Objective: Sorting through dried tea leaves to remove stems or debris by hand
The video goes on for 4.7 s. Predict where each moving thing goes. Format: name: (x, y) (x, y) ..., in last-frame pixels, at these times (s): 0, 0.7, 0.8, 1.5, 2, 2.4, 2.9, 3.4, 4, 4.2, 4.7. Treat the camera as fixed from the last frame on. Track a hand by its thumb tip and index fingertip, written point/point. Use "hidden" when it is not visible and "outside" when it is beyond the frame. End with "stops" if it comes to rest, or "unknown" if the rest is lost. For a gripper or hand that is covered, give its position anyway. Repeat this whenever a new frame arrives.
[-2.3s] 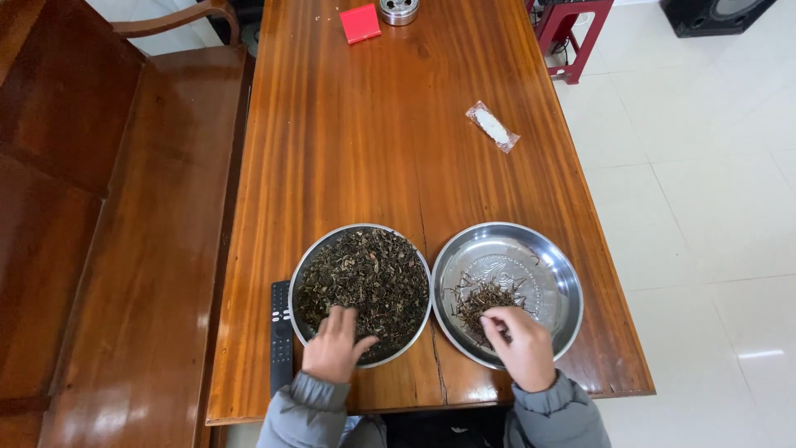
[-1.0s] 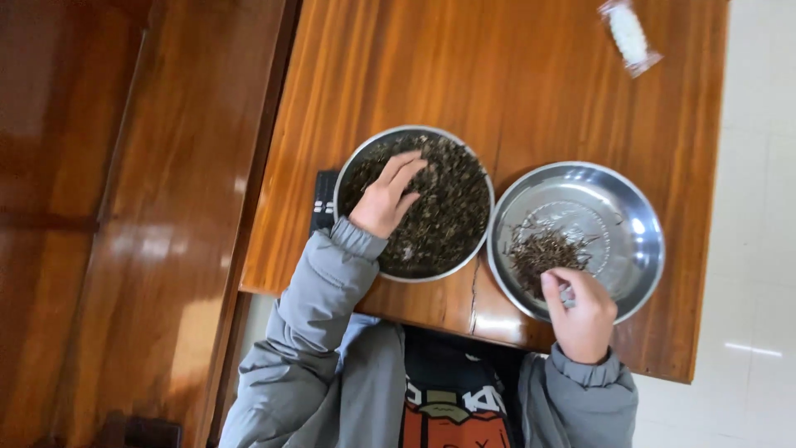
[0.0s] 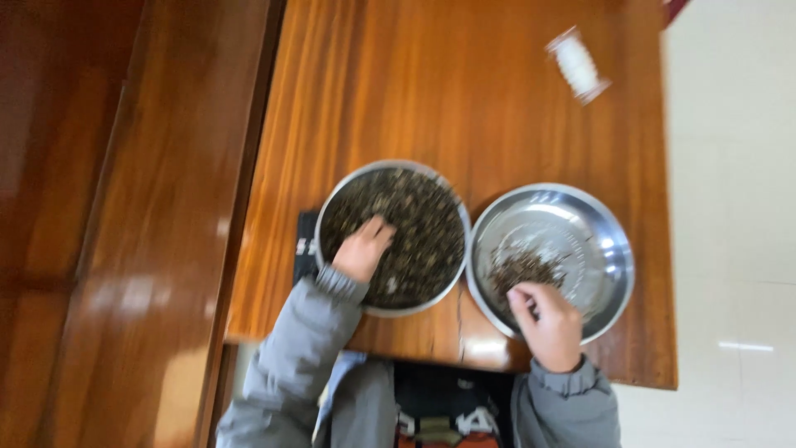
small dried tea stem: hidden hidden hidden hidden hidden (492, 300) (495, 309) (491, 310) (540, 284) (533, 285) hidden
left hand: (387, 242)/(391, 230) (384, 241)/(391, 233) (373, 244)/(390, 233) (379, 241)/(380, 242) (409, 258)/(412, 254) (486, 301)/(487, 300) (491, 309)/(492, 308) (489, 310)/(488, 310) (420, 274)/(404, 238) (411, 274)/(397, 231) (395, 245)/(395, 235)
right hand: (512, 293)/(518, 290) (511, 297)/(515, 292) (510, 297)/(513, 293) (504, 298)/(507, 292) (497, 298)/(499, 292) (492, 305)/(486, 298) (493, 310)/(487, 301) (492, 311)/(488, 310) (538, 290)/(542, 284) (532, 290)/(537, 286) (522, 287)/(527, 287)

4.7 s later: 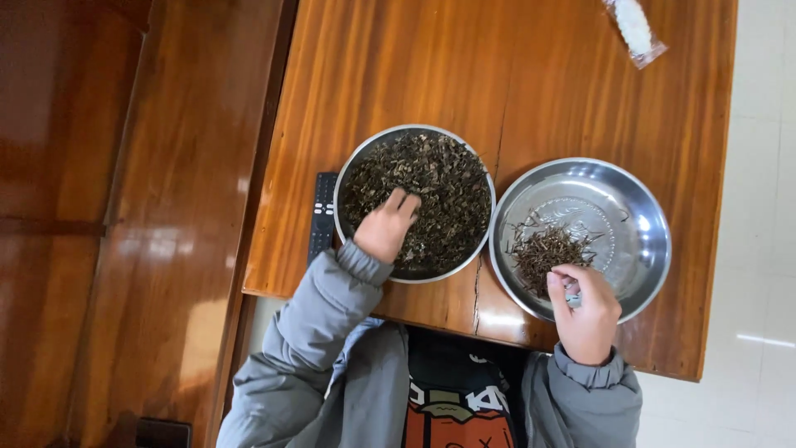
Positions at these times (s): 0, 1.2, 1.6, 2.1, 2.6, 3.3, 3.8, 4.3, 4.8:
small dried tea stem: hidden hidden hidden hidden hidden (507, 275) (560, 271) hidden hidden
left hand: (418, 216)/(418, 206) (412, 193)/(407, 180) (431, 175)/(427, 159) (422, 176)/(420, 162) (438, 214)/(463, 211) (500, 265)/(499, 263) (415, 206)/(440, 191) (419, 204)/(427, 201) (424, 215)/(430, 202)
right hand: (551, 270)/(556, 270) (549, 272)/(551, 271) (545, 273)/(548, 271) (550, 283)/(550, 277) (536, 285)/(538, 279) (515, 280)/(518, 280) (559, 278)/(566, 272) (557, 280)/(561, 275) (553, 281)/(557, 276)

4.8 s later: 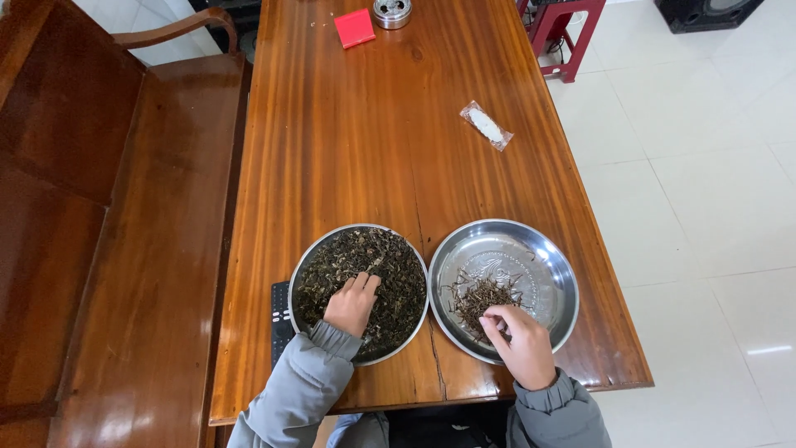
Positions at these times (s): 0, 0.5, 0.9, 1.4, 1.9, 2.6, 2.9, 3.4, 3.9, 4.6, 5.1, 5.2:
left hand: (372, 298)/(373, 285) (344, 297)/(363, 273) (364, 288)/(356, 285) (382, 302)/(375, 288) (378, 289)/(370, 291) (369, 332)/(362, 298) (344, 320)/(361, 295) (346, 294)/(338, 288) (346, 289)/(340, 282) (346, 280)/(339, 278) stops
right hand: (484, 321)/(487, 316) (484, 322)/(487, 318) (477, 321)/(482, 317) (479, 324)/(481, 320) (479, 326)/(481, 323) (475, 326)/(479, 322) stops

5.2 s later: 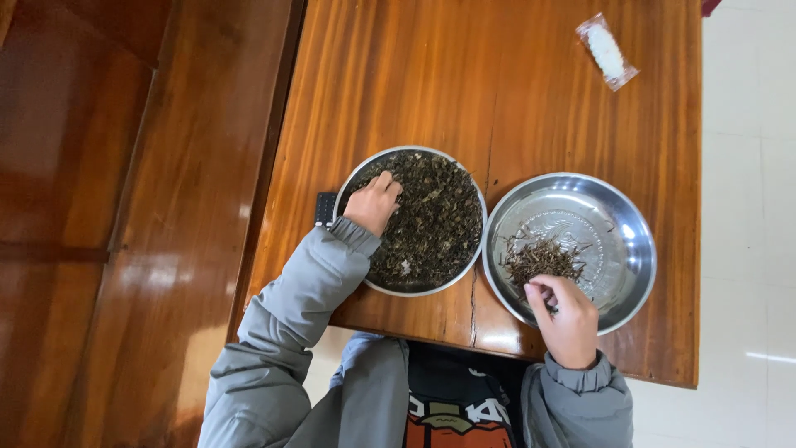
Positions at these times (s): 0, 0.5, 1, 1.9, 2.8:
left hand: (398, 205)/(395, 193) (401, 195)/(395, 201) (393, 198)/(395, 202) (397, 204)/(400, 210) (397, 226)/(392, 228)

